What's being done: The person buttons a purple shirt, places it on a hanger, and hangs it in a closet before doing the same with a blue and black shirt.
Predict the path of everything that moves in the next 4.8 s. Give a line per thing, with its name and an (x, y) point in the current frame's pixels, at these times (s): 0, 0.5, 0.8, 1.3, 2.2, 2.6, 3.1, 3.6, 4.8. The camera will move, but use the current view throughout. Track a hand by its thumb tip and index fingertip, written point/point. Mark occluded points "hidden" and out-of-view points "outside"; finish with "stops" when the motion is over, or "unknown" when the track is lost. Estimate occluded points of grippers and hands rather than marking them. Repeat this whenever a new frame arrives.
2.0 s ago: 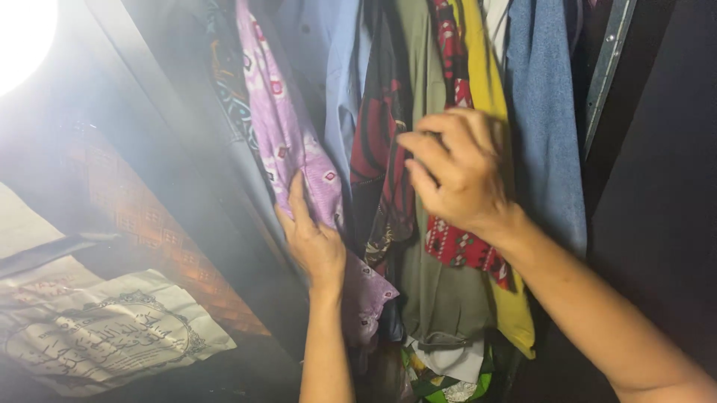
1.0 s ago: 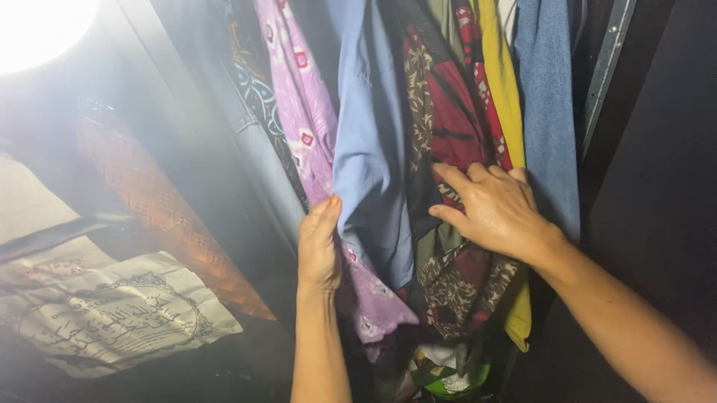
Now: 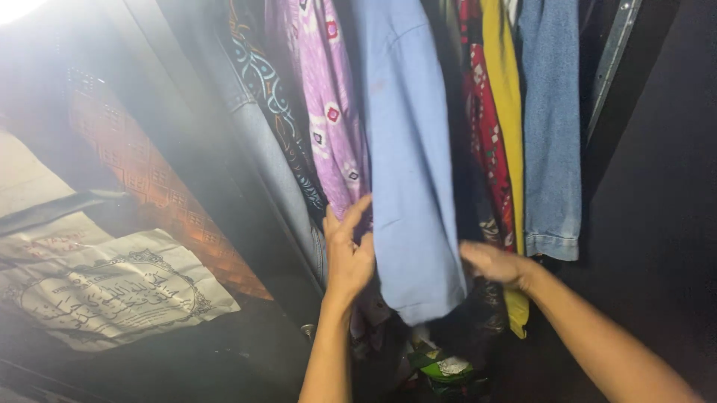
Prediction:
purple patterned shirt: (334, 129) (300, 109) (279, 83) (292, 88) (250, 121) stops
light blue shirt: (409, 168) (352, 163) (335, 156) (333, 129) (329, 129) (340, 140) (343, 143) (305, 142) (256, 140)
maroon and black batik shirt: (476, 213) (412, 173) (418, 174) (370, 176) (367, 166) (376, 116) (383, 111) (304, 121) (304, 121)
olive green shirt: (428, 29) (428, 29) (428, 29) (428, 29) (428, 29) (409, 161) (417, 166) (369, 199) (305, 161)
red patterned shirt: (485, 134) (485, 134) (485, 134) (485, 134) (456, 126) (436, 147) (451, 147) (420, 144) (336, 190)
yellow and green tie-dye shirt: hidden hidden hidden hidden hidden hidden hidden (403, 4) (426, 162)
mustard yellow shirt: (510, 134) (510, 134) (510, 134) (510, 134) (510, 134) (466, 175) (478, 181) (455, 163) (470, 176)
left hand: (364, 233)/(366, 195) (363, 232)/(336, 199) (308, 209)/(318, 199) (355, 209)/(354, 206) (352, 210)/(330, 208) (407, 177)/(393, 163) (414, 159)/(399, 151) (352, 192)/(349, 201) (316, 197)/(304, 187)
right hand: (457, 247)/(443, 251) (415, 348)/(413, 309) (403, 201)/(432, 138) (390, 233)/(381, 221) (423, 194)/(440, 148) (459, 164)/(445, 135) (442, 158)/(461, 125) (430, 180)/(445, 154) (430, 181)/(428, 158)

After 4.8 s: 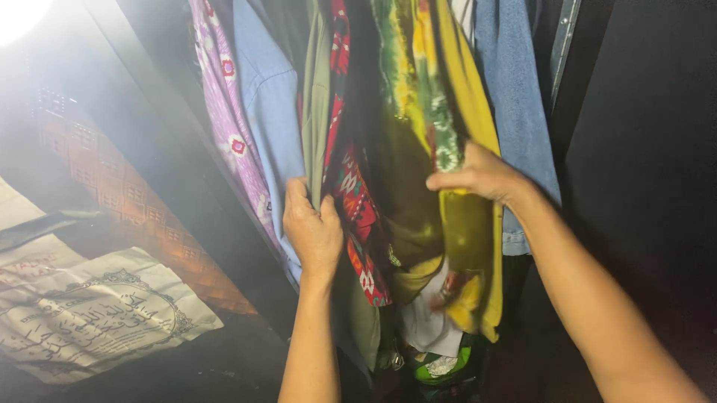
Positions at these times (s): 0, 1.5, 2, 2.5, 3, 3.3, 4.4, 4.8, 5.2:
light blue shirt: (271, 134) (338, 164) stops
olive green shirt: (317, 157) (378, 97) (344, 74) (350, 66) (336, 57) (388, 142) stops
red patterned shirt: (350, 185) (399, 56) (364, 23) (370, 21) (354, 14) (390, 127) stops
yellow and green tie-dye shirt: (431, 157) (404, 144) (341, 129) (349, 130) (337, 133) (356, 139) (405, 135) stops
mustard yellow shirt: (476, 168) (461, 175) (385, 183) (388, 176) (380, 181) (378, 164) (437, 141) stops
black and white floral shirt: hidden hidden (445, 51) (449, 43) (453, 122) (437, 131) stops
white long-sleeved shirt: (462, 22) (462, 22) (464, 175) (456, 194) (476, 162) (478, 150) stops
left hand: (325, 196)/(313, 186) (390, 208)/(395, 179) (337, 197)/(338, 202) (339, 207)/(339, 202) (335, 210)/(334, 206) (371, 209)/(357, 204) (434, 284)/(422, 276) (451, 319)/(440, 307) (452, 377)/(443, 354)
right hand: (437, 175)/(433, 153) (446, 166)/(457, 156) (456, 132)/(474, 91) (428, 121)/(428, 105) (501, 257)/(482, 240) (452, 195)/(448, 160) (516, 258)/(523, 234) (497, 250)/(513, 235) (501, 302)/(505, 255)

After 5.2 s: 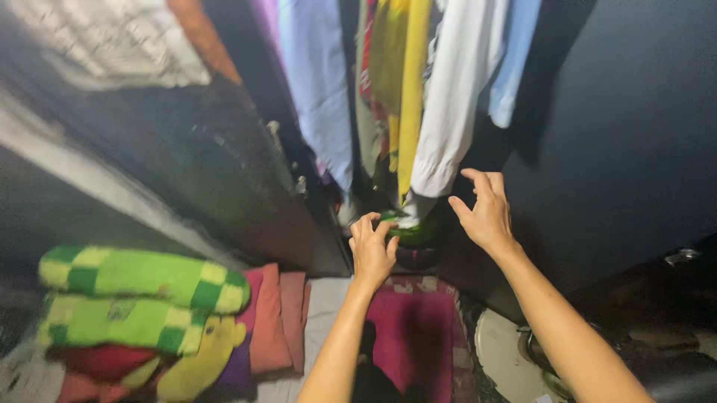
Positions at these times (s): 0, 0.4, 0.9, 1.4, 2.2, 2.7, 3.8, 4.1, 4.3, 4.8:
left hand: (397, 241)/(395, 226) (344, 292)/(339, 279) (264, 401)/(256, 392) outside outside outside outside outside outside outside
right hand: (451, 199)/(469, 163) (432, 198)/(443, 190) (365, 287)/(368, 287) outside outside outside outside outside outside outside

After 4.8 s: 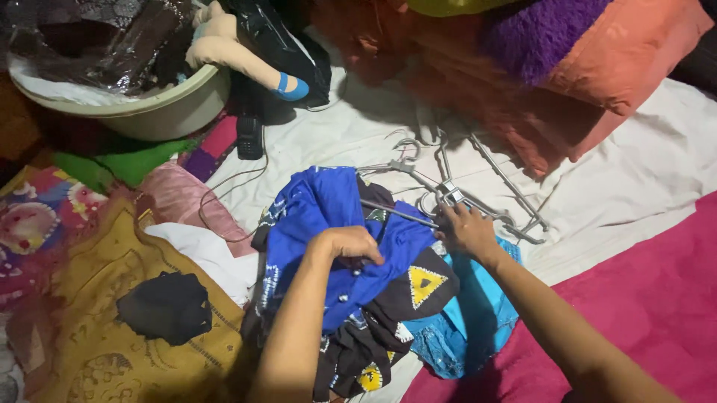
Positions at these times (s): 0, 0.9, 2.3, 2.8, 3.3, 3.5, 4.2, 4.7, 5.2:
blue and black patterned shirt: (347, 274) (352, 270) (374, 267) (374, 264) (375, 260) (376, 260) (382, 260) (392, 254) (377, 261)
gray plastic hanger: (409, 190) (475, 167) (505, 156) stops
turquoise garment: (470, 308) (487, 292) (503, 296) stops
left hand: (378, 257)/(366, 258) (357, 237)/(344, 232) (428, 218)/(427, 213) (426, 215)/(426, 207) (422, 205)/(422, 199) (420, 205)/(421, 198) (425, 205)/(428, 192) (403, 178)/(401, 174) (410, 208)/(419, 192)
right hand: (443, 231)/(442, 206) (513, 163)/(532, 158) (450, 226)/(442, 215) (437, 223)/(441, 220) (439, 214)/(436, 201) (436, 218)/(430, 203) (434, 209)/(436, 207) (462, 193)/(461, 185) (429, 230)/(425, 225)

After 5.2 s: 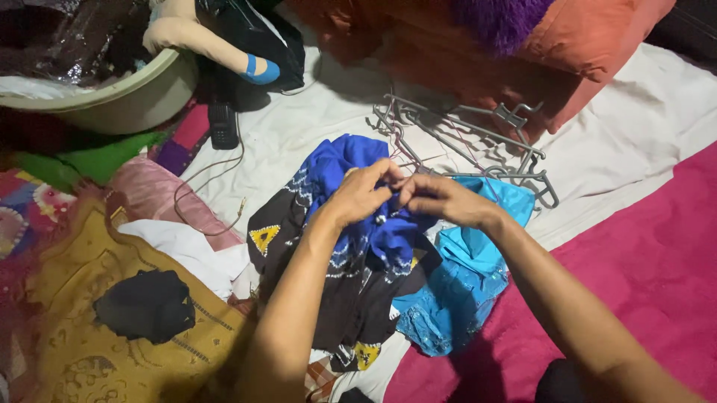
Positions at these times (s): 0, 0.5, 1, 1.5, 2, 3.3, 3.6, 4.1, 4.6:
blue and black patterned shirt: (347, 246) (347, 247) (347, 248) (347, 247) (347, 247) (366, 244) (374, 251) stops
left hand: (388, 192)/(396, 175) (392, 211)/(395, 202) (403, 191)/(402, 179) (402, 182)/(403, 171) (401, 180)/(402, 169) (316, 235)/(320, 218) (353, 209)/(356, 192) (370, 207)/(370, 184) (351, 203)/(348, 179)
right hand: (408, 212)/(404, 208) (410, 209)/(410, 209) (410, 191)/(418, 191) (411, 183)/(412, 186) (412, 182)/(412, 186) (455, 251)/(449, 251) (476, 174)/(483, 147) (509, 169)/(515, 131) (504, 155)/(527, 142)

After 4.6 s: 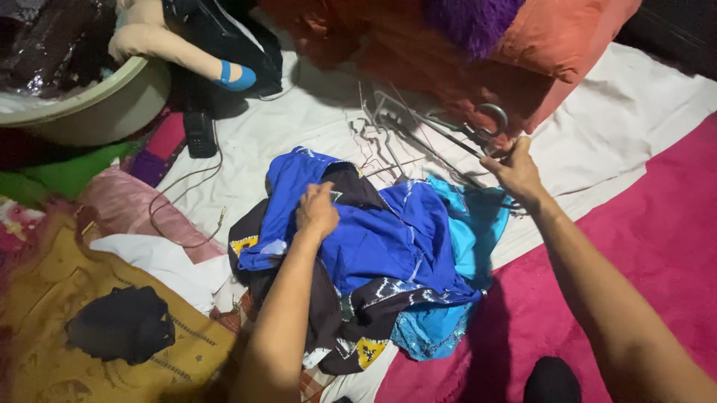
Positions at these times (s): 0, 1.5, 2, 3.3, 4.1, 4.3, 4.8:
blue and black patterned shirt: (358, 255) (357, 254) (356, 264) (390, 219) (365, 255) stops
gray plastic hanger: (454, 143) (392, 183) (385, 158) (355, 75) (395, 151) stops
left hand: (333, 210)/(330, 186) (360, 175)/(367, 162) (330, 161)/(320, 156) (301, 121)/(297, 104) (365, 235)/(370, 224) (393, 278)/(392, 271) (371, 214)/(364, 207)
right hand: (482, 160)/(504, 146) (408, 188)/(409, 190) (461, 139)/(460, 126) (477, 230)/(459, 151) (428, 214)/(434, 209) (415, 245)/(411, 219) (403, 259)/(409, 237)

